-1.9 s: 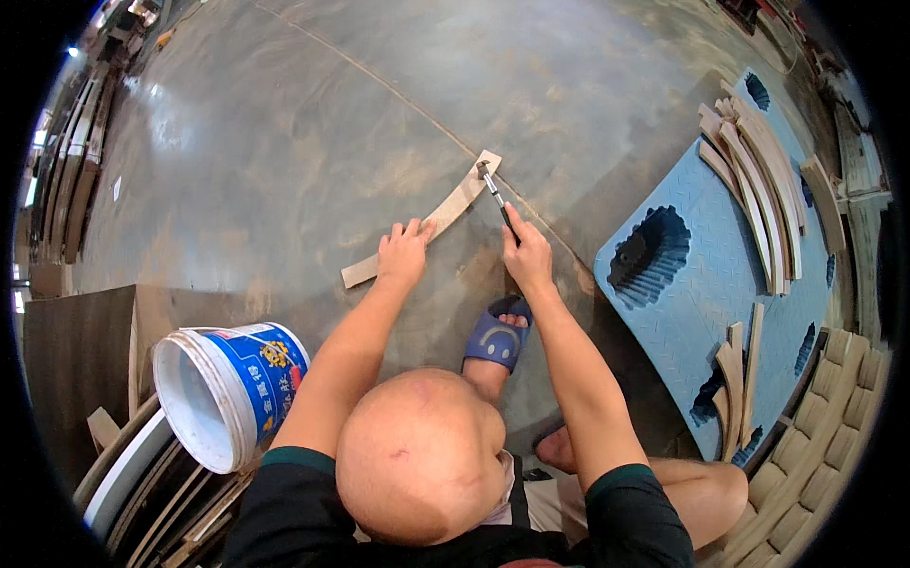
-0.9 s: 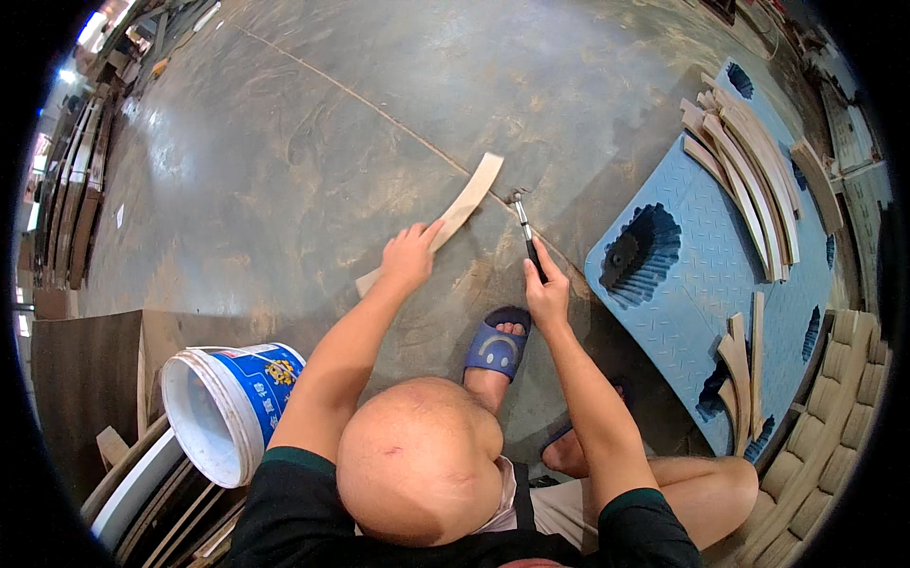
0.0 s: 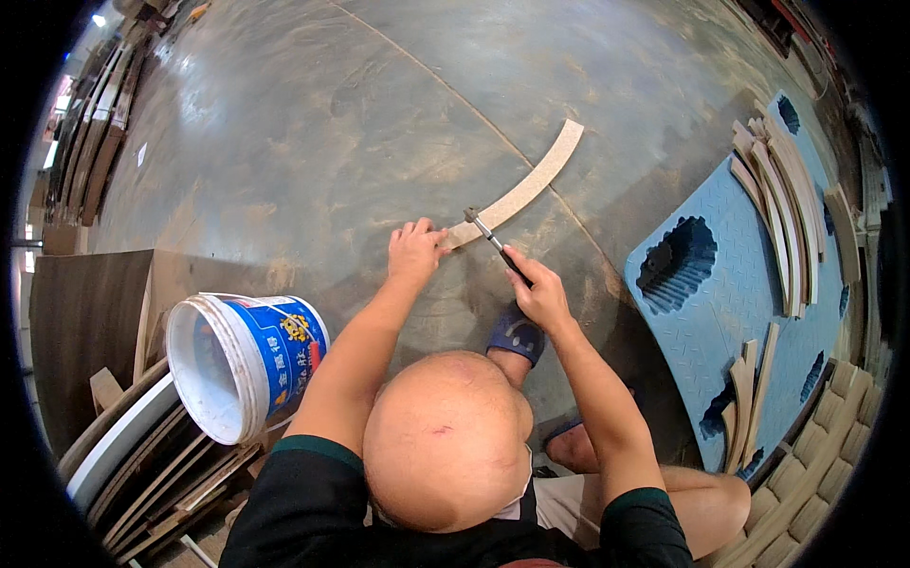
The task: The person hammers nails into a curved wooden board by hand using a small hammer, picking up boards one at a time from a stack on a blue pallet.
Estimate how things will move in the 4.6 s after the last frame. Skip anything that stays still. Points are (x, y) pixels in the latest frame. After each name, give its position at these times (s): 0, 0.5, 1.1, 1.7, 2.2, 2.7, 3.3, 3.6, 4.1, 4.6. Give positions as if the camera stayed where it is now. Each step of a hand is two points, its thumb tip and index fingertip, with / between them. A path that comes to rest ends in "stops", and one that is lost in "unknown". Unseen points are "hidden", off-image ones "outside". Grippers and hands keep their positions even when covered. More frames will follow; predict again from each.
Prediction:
small claw hammer with black handle: (496, 244) (490, 244) (488, 240) (484, 245) (597, 277) (698, 359) stops
curved wooden board with one pale face: (518, 197) (522, 194) (519, 197) (516, 198) (504, 182) (528, 147) (707, 255) (698, 263) (701, 262) (667, 267)
left hand: (444, 251)/(443, 233) (446, 251)/(445, 235) (444, 250)/(443, 233) (438, 252)/(439, 234) (443, 238)/(436, 210) (494, 168)/(486, 190) (704, 232)/(673, 245) (735, 222)/(709, 232) (697, 242)/(694, 212) (644, 240)/(663, 205)
right hand: (510, 273)/(508, 247) (506, 269)/(500, 242) (503, 265)/(496, 237) (502, 269)/(494, 242) (617, 307)/(606, 277) (690, 389)/(704, 365) (753, 337)/(798, 312) (743, 363)/(773, 343) (736, 360)/(765, 341) (701, 356)/(728, 334)

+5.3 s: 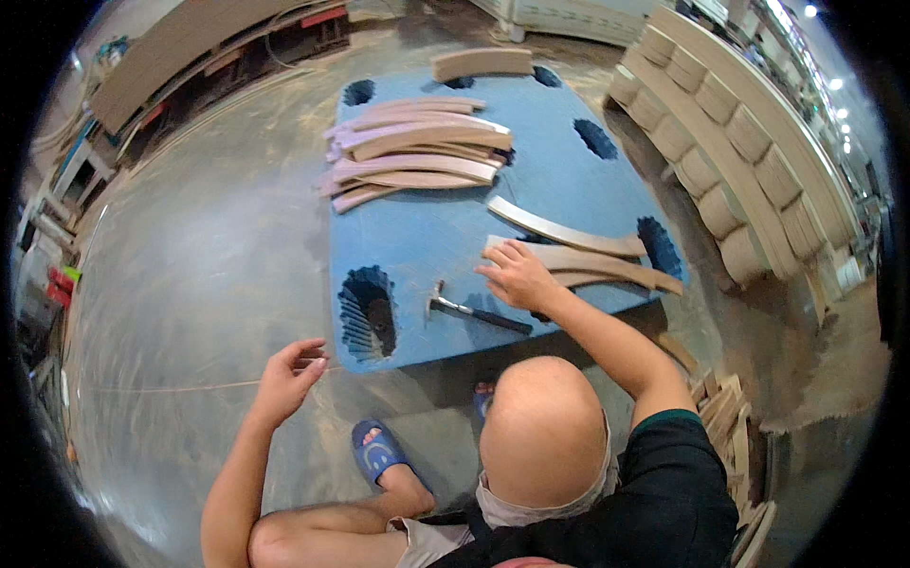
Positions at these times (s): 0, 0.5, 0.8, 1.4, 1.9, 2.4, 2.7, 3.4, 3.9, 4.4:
curved brown wooden board: (596, 263) (588, 262) (550, 249) (339, 229) (316, 245) (339, 251) (342, 254) (285, 289) (215, 300) (213, 297)
left hand: (323, 362)/(321, 344) (320, 366)/(319, 348) (329, 361)/(327, 341) (305, 344)/(283, 305) (299, 357)/(275, 320) (312, 357)/(293, 319) (312, 360)/(293, 323) (302, 359)/(279, 336) (261, 343)/(235, 339) (248, 340)/(231, 334)
right hand: (491, 282)/(480, 265) (608, 276)/(599, 254) (586, 259)/(576, 238) (431, 240)/(403, 205) (514, 332)/(503, 306) (513, 329)/(501, 308) (511, 329)/(501, 308) (511, 327)/(502, 307) stops

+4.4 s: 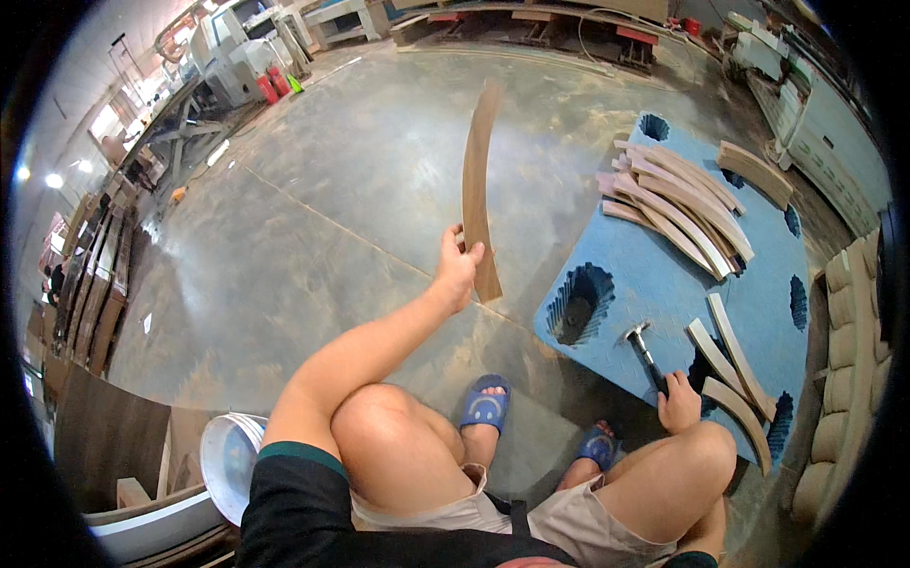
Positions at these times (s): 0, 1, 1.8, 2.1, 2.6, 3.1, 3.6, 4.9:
small claw hammer with black handle: (651, 364) (649, 361) (649, 360) (650, 360) (678, 357) (542, 260) (498, 314) (441, 333)
curved brown wooden board: (473, 189) (487, 172) (477, 167) (481, 165) (434, 280) (414, 331) (417, 344) (407, 357)
left hand: (481, 242)/(464, 226) (480, 229)/(478, 216) (469, 231)/(463, 215) (465, 230)/(462, 213) (427, 310)/(420, 304) (404, 373)/(387, 352) (407, 382)/(391, 365) (416, 364)/(406, 348)
right hand: (661, 397)/(668, 376) (660, 395)/(667, 375) (661, 395)/(667, 376) (662, 396)/(667, 375) (703, 373)/(706, 364) (565, 294)/(560, 291) (503, 327)/(502, 329) (467, 352)/(453, 335)

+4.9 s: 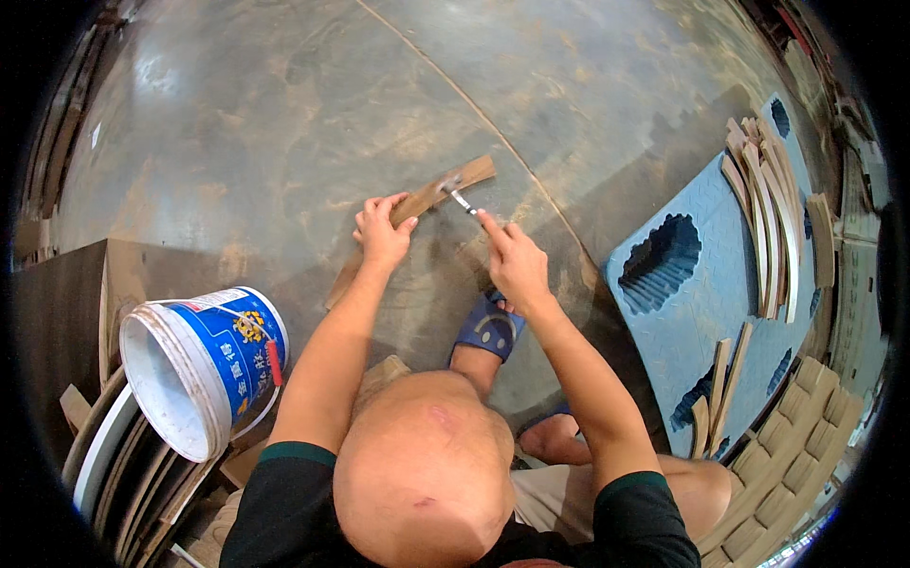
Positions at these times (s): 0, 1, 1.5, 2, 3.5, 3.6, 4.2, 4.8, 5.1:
small claw hammer with black handle: (475, 213) (514, 214) (506, 213) (492, 209) (533, 204) (535, 202) (534, 208) (478, 223) (541, 217)
right hand: (494, 243)/(484, 212) (521, 220)/(513, 210) (502, 230)/(507, 208) (505, 240)/(500, 209) (520, 217)/(508, 224) (521, 217)/(509, 222) (520, 218)/(512, 218) (491, 247)/(488, 221) (540, 242)/(549, 221)

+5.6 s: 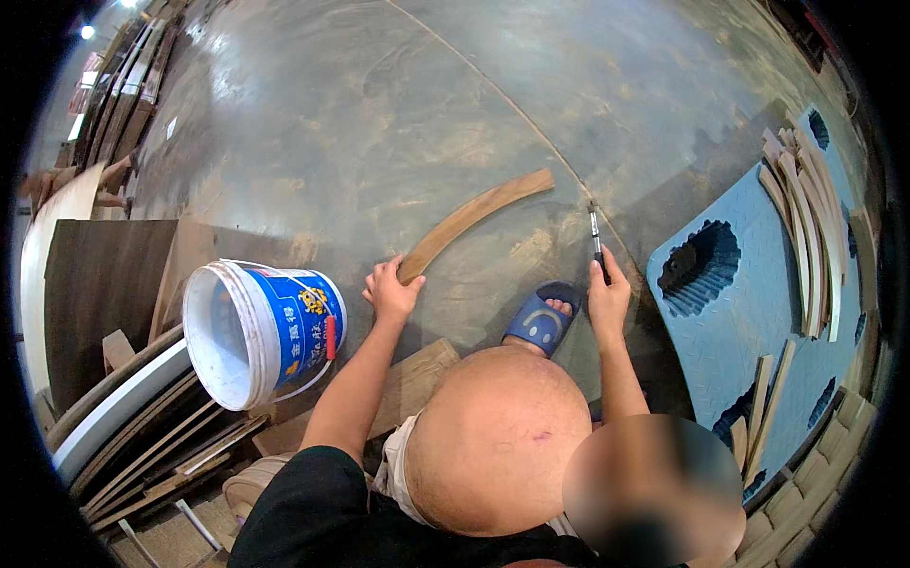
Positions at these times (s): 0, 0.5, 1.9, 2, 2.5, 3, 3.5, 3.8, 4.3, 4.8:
small claw hammer with black handle: (597, 241) (596, 240) (571, 214) (568, 220) (547, 232) (571, 234) (587, 238) (585, 237) (583, 231) (598, 231)
curved brown wooden board: (458, 222) (486, 190) (506, 215) (503, 215) (521, 209) (476, 179) (450, 200) (447, 200) (470, 195) (506, 189)
left hand: (423, 280)/(401, 257) (422, 234)/(409, 216) (455, 265)/(438, 245) (454, 264)/(440, 243) (476, 257)/(463, 235) (485, 239)/(463, 238) (499, 197)/(491, 181) (434, 223)/(421, 201) (483, 195)/(443, 198) (510, 215)/(475, 194)
right hand: (595, 263)/(601, 248) (593, 260)/(598, 244) (573, 232)/(577, 218) (572, 239)/(576, 226) (549, 253)/(555, 238) (570, 250)/(575, 237) (583, 256)/(586, 244) (581, 256)/(585, 243) (580, 250)/(585, 235) (590, 249)/(595, 235)

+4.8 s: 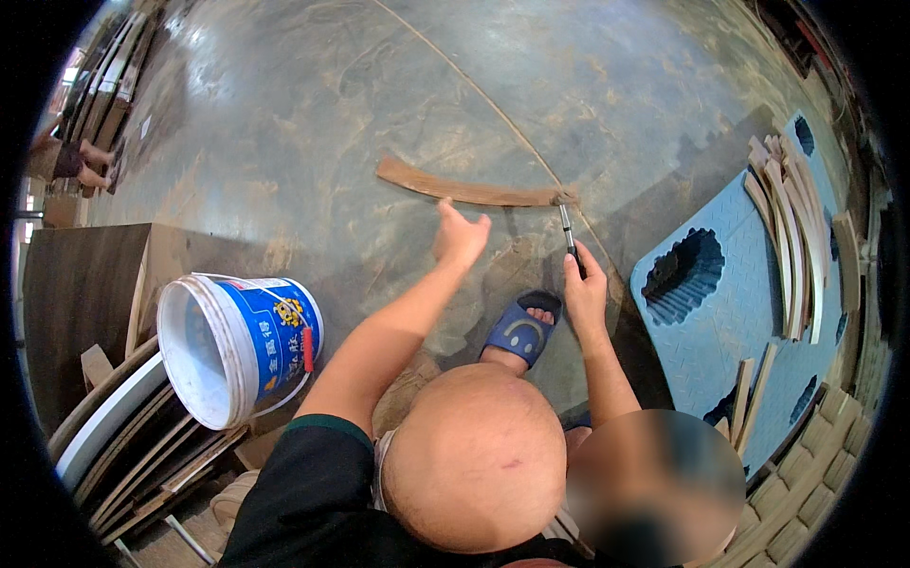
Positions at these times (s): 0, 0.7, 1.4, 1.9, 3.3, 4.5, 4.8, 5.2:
small claw hammer with black handle: (570, 236) (528, 218) (513, 234) (509, 236) (511, 241) (529, 266) (513, 238) (508, 234)
curved brown wooden board: (473, 193) (502, 235) (502, 234) (502, 234) (503, 233) (500, 225) stops
left hand: (477, 220)/(440, 198) (468, 246)/(467, 220) stops
right hand: (562, 255)/(567, 240) (541, 246)/(535, 216) (537, 262)/(520, 230) (531, 265)/(516, 233) (521, 264)/(518, 241) (535, 282)/(534, 260) (523, 260)/(521, 237) (516, 256)/(516, 233)

